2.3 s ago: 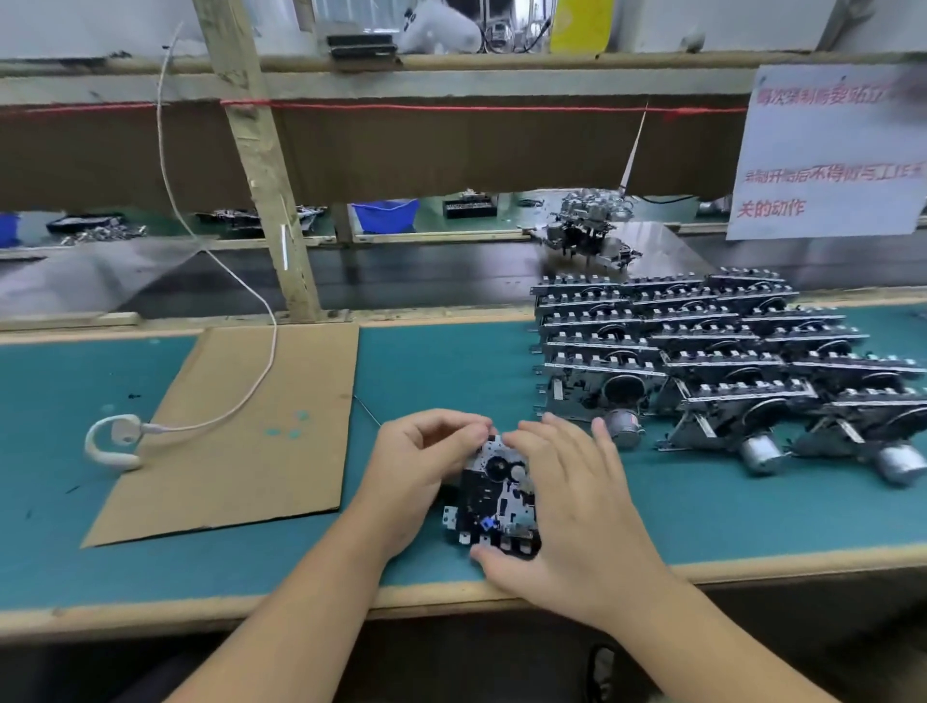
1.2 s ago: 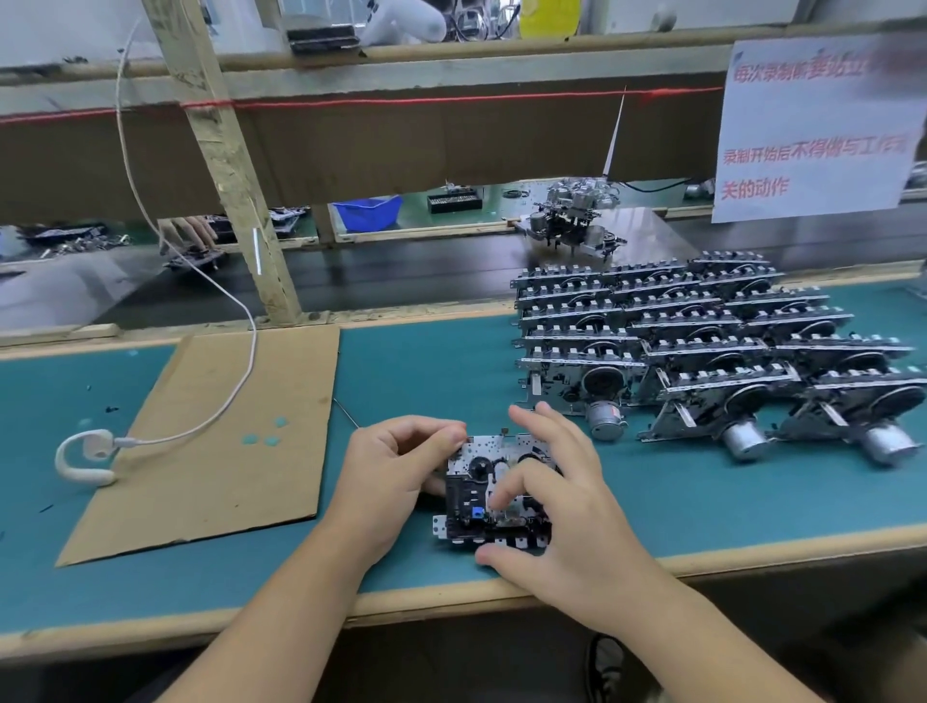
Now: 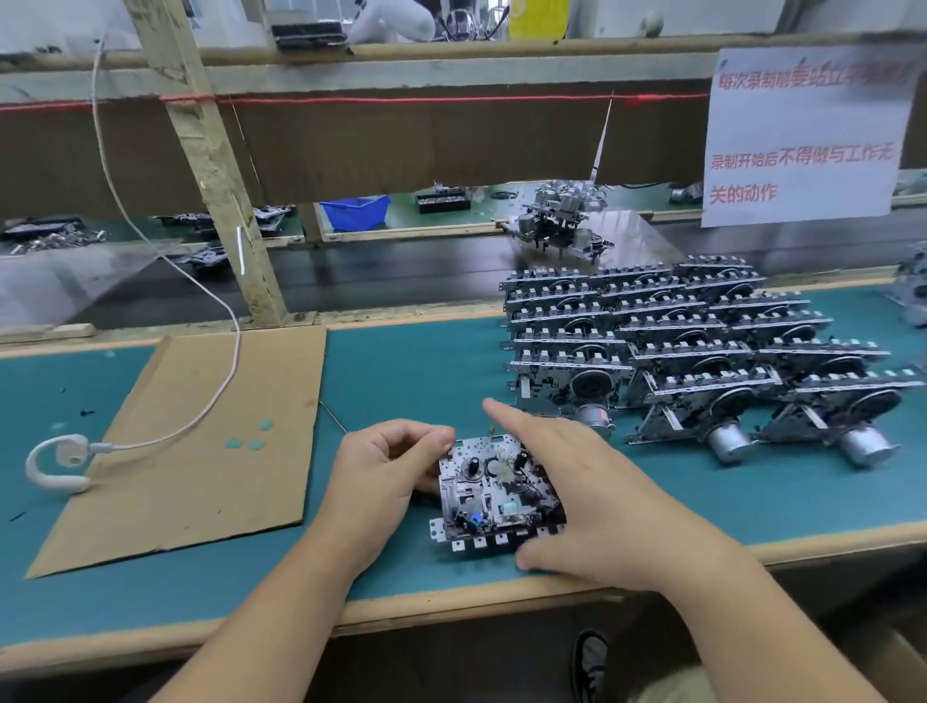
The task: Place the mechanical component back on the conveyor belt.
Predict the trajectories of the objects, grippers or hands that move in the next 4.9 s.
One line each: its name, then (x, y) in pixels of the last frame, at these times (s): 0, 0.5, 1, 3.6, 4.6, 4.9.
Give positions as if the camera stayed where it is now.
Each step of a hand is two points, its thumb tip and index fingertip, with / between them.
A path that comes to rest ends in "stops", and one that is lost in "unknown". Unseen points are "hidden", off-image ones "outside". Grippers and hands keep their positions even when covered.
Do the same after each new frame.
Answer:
metal cassette mechanism with motor: (495, 493) (498, 492) (498, 492) (494, 497) outside outside
left hand: (449, 432)/(454, 441) (447, 430)/(455, 437) (448, 433)/(455, 437) (454, 439)/(465, 455) (850, 405)/(835, 344) (837, 390)/(828, 348)
right hand: (515, 561)/(486, 401) (542, 554)/(507, 418) (543, 551)/(545, 408) (465, 467)/(480, 434) outside outside

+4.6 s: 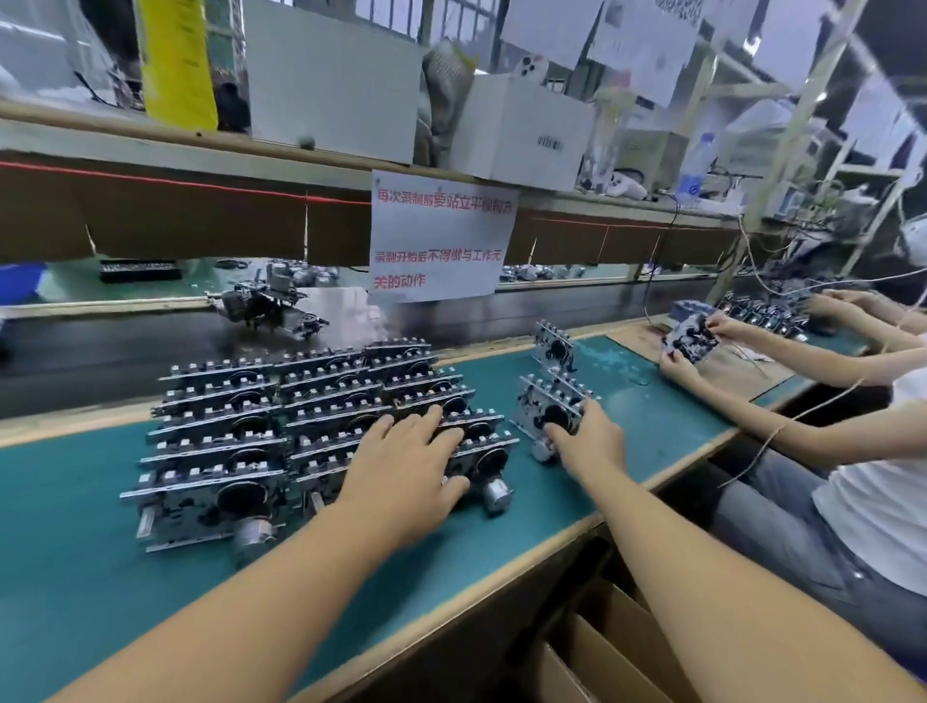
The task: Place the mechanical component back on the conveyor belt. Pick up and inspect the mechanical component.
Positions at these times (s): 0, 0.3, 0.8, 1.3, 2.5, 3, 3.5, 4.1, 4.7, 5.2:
metal cassette mechanism with motor: hidden hidden (587, 393) (594, 402) (159, 632) (134, 656) (133, 648) (142, 642) stops
left hand: (470, 469)/(463, 416) (462, 457)/(460, 419) (459, 458)/(459, 421) (483, 451)/(476, 397) (123, 563)/(131, 527) (117, 566)/(124, 579) (95, 573)/(101, 576) (85, 570)/(93, 577) stops
right hand: (548, 424)/(575, 423) (554, 413)/(580, 412) (603, 394)/(631, 391) (608, 384)/(602, 387) outside/(150, 535) outside/(132, 541) outside/(119, 543) outside/(117, 667) outside/(147, 547) outside/(144, 556)

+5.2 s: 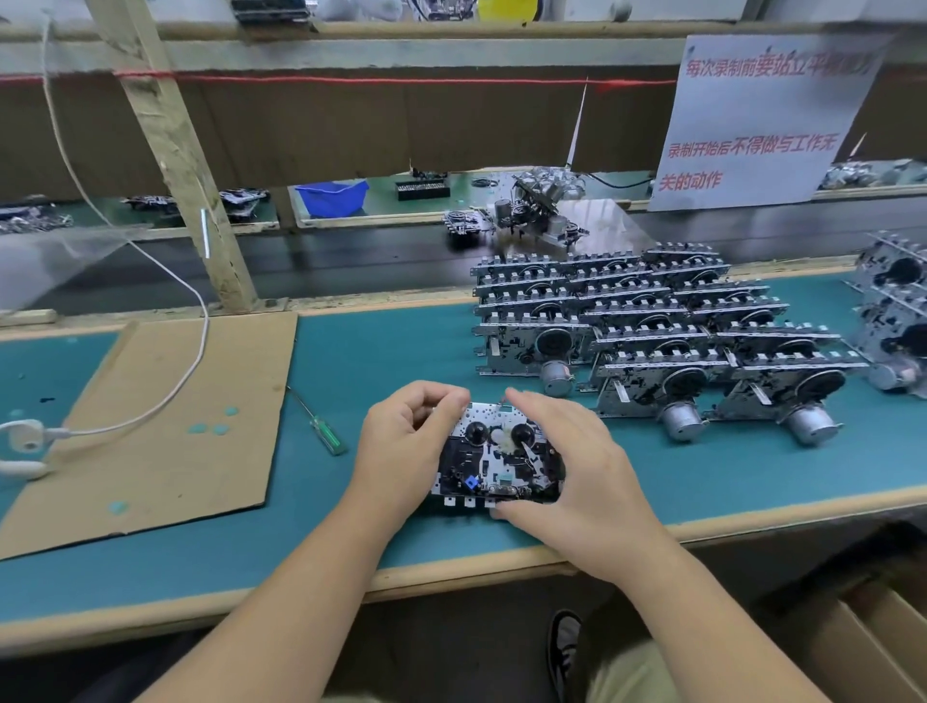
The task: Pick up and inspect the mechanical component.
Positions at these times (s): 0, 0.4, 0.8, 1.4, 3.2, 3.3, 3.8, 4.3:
metal cassette mechanism with motor: (495, 457) (495, 454) (497, 453) (493, 461) (421, 448) (450, 446) (483, 447) (484, 451)
left hand: (460, 394)/(466, 398) (458, 389)/(464, 394) (458, 388)/(464, 394) (469, 422)/(482, 395) (381, 414)/(389, 399) (402, 413)/(403, 393) (438, 410)/(470, 405) (440, 428)/(458, 427)
right hand: (497, 509)/(506, 391) (505, 513)/(496, 394) (526, 518)/(516, 410) (518, 510)/(513, 422) (366, 441)/(372, 363) (436, 492)/(433, 370) (474, 493)/(500, 415) (471, 492)/(494, 416)

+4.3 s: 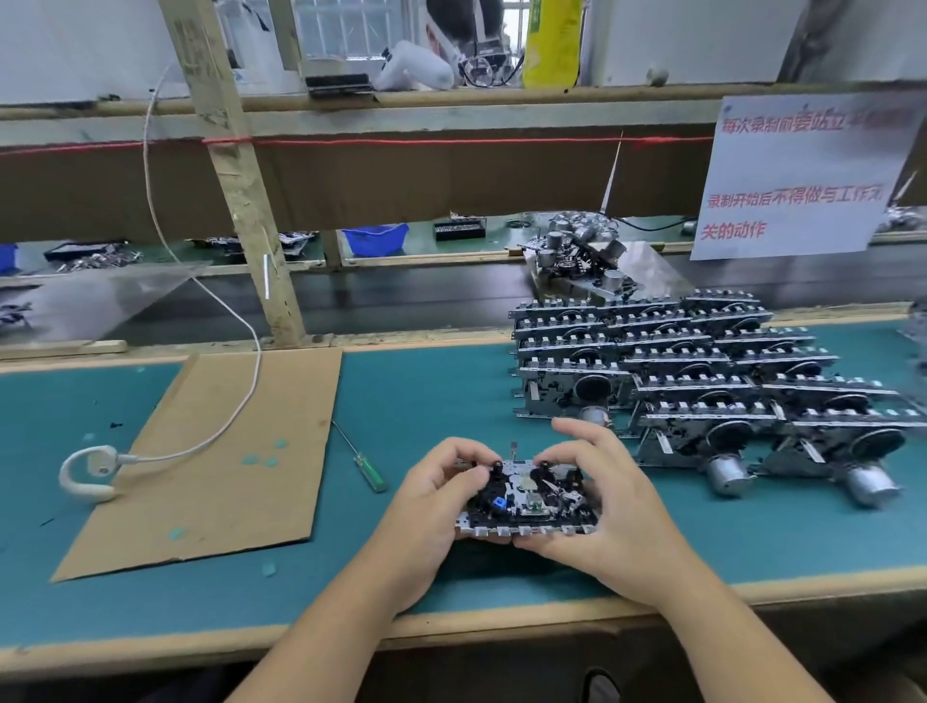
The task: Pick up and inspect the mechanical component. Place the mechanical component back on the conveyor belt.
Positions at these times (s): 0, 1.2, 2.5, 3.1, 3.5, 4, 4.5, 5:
metal cassette mechanism with motor: (527, 499) outside outside outside outside outside hidden hidden
metal cassette mechanism with motor: (702, 441) hidden (709, 443) (707, 466) (549, 465) (533, 481) (544, 478) (534, 481)
left hand: (482, 472)/(500, 473) outside (580, 329)/(587, 321) (508, 453)/(507, 471) (503, 420)/(508, 425) (511, 425)/(511, 432) (503, 422)/(503, 431) (503, 424)/(507, 428)
right hand: (514, 540)/(536, 463) outside (709, 417)/(704, 397) (730, 491)/(699, 449) (546, 504)/(543, 458) (487, 543)/(526, 421) (519, 525)/(543, 456) (523, 540)/(539, 467)

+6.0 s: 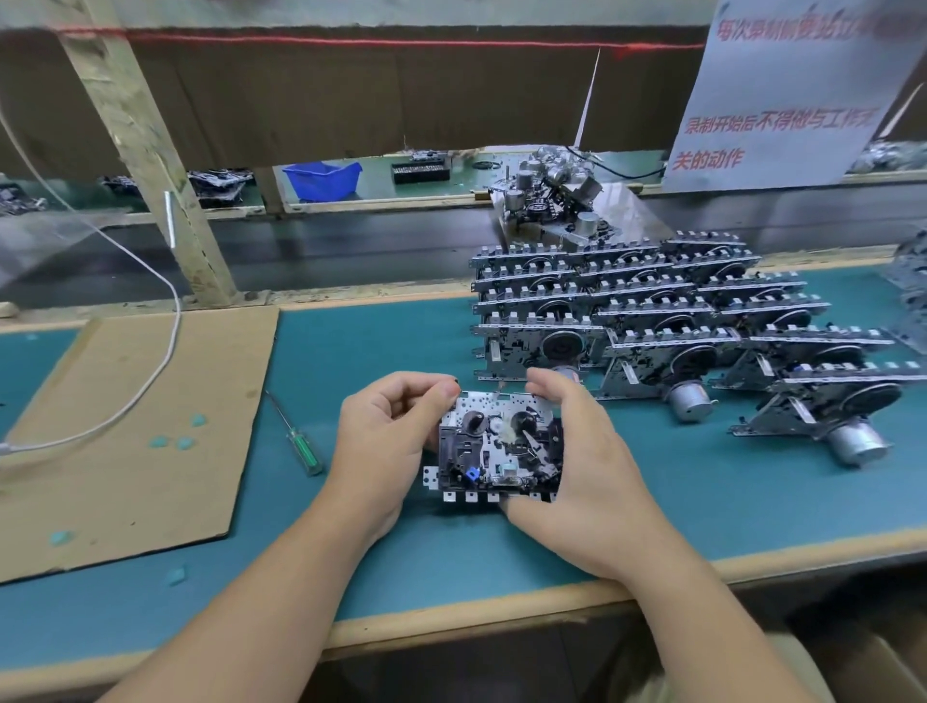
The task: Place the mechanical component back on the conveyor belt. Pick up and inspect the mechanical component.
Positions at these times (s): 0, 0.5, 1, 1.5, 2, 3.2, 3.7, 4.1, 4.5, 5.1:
metal cassette mechanism with motor: (495, 448) (493, 448) (487, 450) (486, 464) (484, 467) (477, 472) (469, 470) (464, 469) (487, 442) (502, 446)
left hand: (451, 386)/(456, 387) (447, 386)/(453, 390) (442, 385)/(448, 383) (442, 399)/(473, 399) (462, 426)/(486, 396) (439, 425)/(477, 406) unknown
right hand: (509, 501)/(521, 377) (511, 505)/(511, 389) (522, 511)/(507, 393) (501, 514)/(520, 453) (496, 516)/(515, 448) (470, 487)/(486, 519) (345, 417)/(346, 418) unknown

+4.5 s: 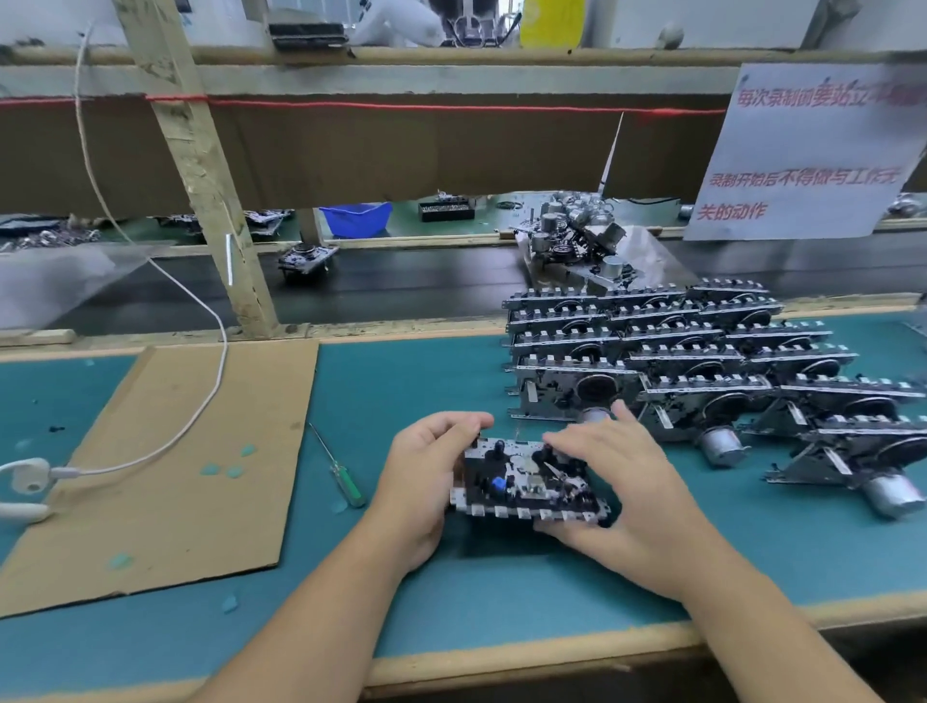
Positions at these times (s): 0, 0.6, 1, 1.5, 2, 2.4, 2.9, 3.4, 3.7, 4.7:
metal cassette mechanism with motor: (527, 481) (542, 486) (535, 488) (543, 480) outside outside outside outside stops
metal cassette mechanism with motor: (860, 459) (860, 459) (860, 459) (860, 459) (860, 459) (860, 459) (860, 459) (860, 459) (787, 504) (524, 484)
left hand: (477, 420)/(499, 425) (491, 430)/(511, 417) (480, 445)/(507, 454) (477, 444)/(499, 455) (872, 425)/(888, 408) outside outside/(925, 370) (762, 310)/(750, 328) (530, 446)/(537, 453) (522, 416)/(518, 424)
right hand: (535, 519)/(541, 439) (574, 529)/(554, 449) (564, 525)/(558, 458) (594, 508)/(579, 459) outside outside outside outside/(904, 398) (836, 513)/(852, 513) (469, 523)/(528, 420)

